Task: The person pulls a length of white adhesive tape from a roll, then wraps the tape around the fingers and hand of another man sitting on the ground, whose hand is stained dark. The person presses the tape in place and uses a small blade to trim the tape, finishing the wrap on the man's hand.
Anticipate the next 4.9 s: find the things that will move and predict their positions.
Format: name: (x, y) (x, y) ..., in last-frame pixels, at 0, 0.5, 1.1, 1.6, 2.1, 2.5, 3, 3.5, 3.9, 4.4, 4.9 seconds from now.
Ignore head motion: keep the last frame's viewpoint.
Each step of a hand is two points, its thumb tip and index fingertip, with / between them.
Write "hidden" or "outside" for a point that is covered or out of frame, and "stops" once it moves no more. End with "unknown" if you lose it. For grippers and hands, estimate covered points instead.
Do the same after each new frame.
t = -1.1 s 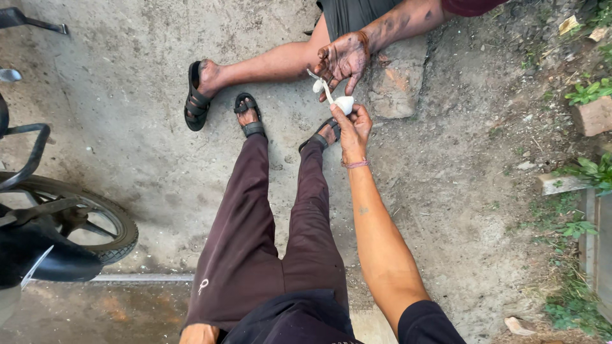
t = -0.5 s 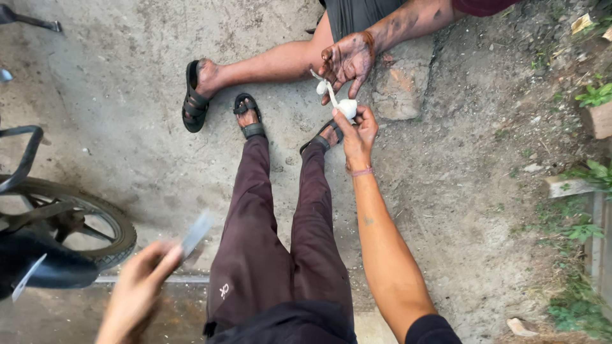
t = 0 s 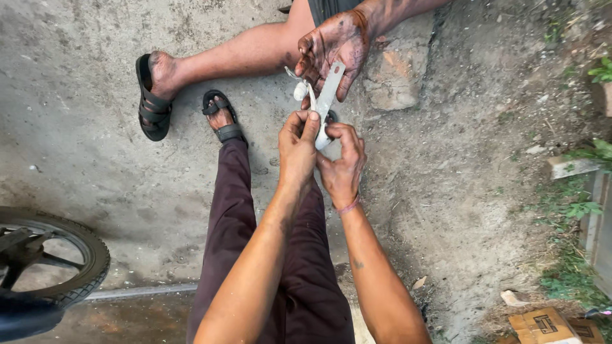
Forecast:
flat metal blade: (327, 95) (322, 109) (339, 101) (305, 96) (312, 93) (294, 88) (284, 80) (280, 84) (276, 88) (269, 85) (263, 83)
left hand: (319, 96)/(326, 103) (307, 111)/(303, 115) (290, 77)/(296, 59) (264, 78)/(262, 71) (272, 84)/(266, 78) (271, 83)/(268, 78) (270, 83)/(266, 74) (272, 86)/(268, 80) (268, 89)/(264, 82) (265, 92)/(259, 91) (259, 91)/(253, 92)
right hand: (308, 141)/(326, 121) (324, 119)/(323, 95) (329, 104)/(323, 109) (311, 105)/(314, 110) (315, 106)/(312, 110) (300, 100)/(303, 98) (286, 90)/(299, 79) (283, 98)/(294, 89) (278, 97)/(289, 88) (272, 101)/(283, 91) (267, 106)/(279, 96)

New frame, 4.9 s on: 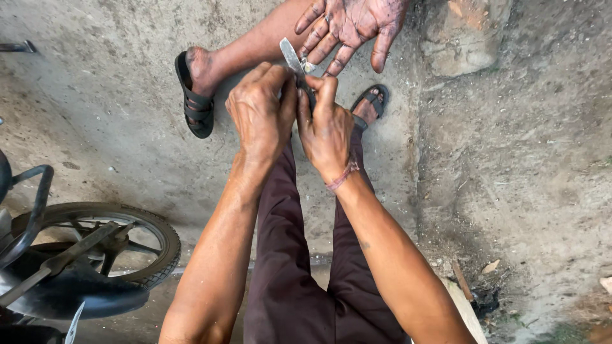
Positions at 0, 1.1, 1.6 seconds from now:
flat metal blade: (297, 71) (289, 85) (286, 89)
left hand: (293, 81)/(286, 84) (283, 87)/(277, 84) (277, 86)/(273, 84)
right hand: (304, 97)/(318, 83) (292, 108)/(304, 88) (292, 110)/(300, 91)

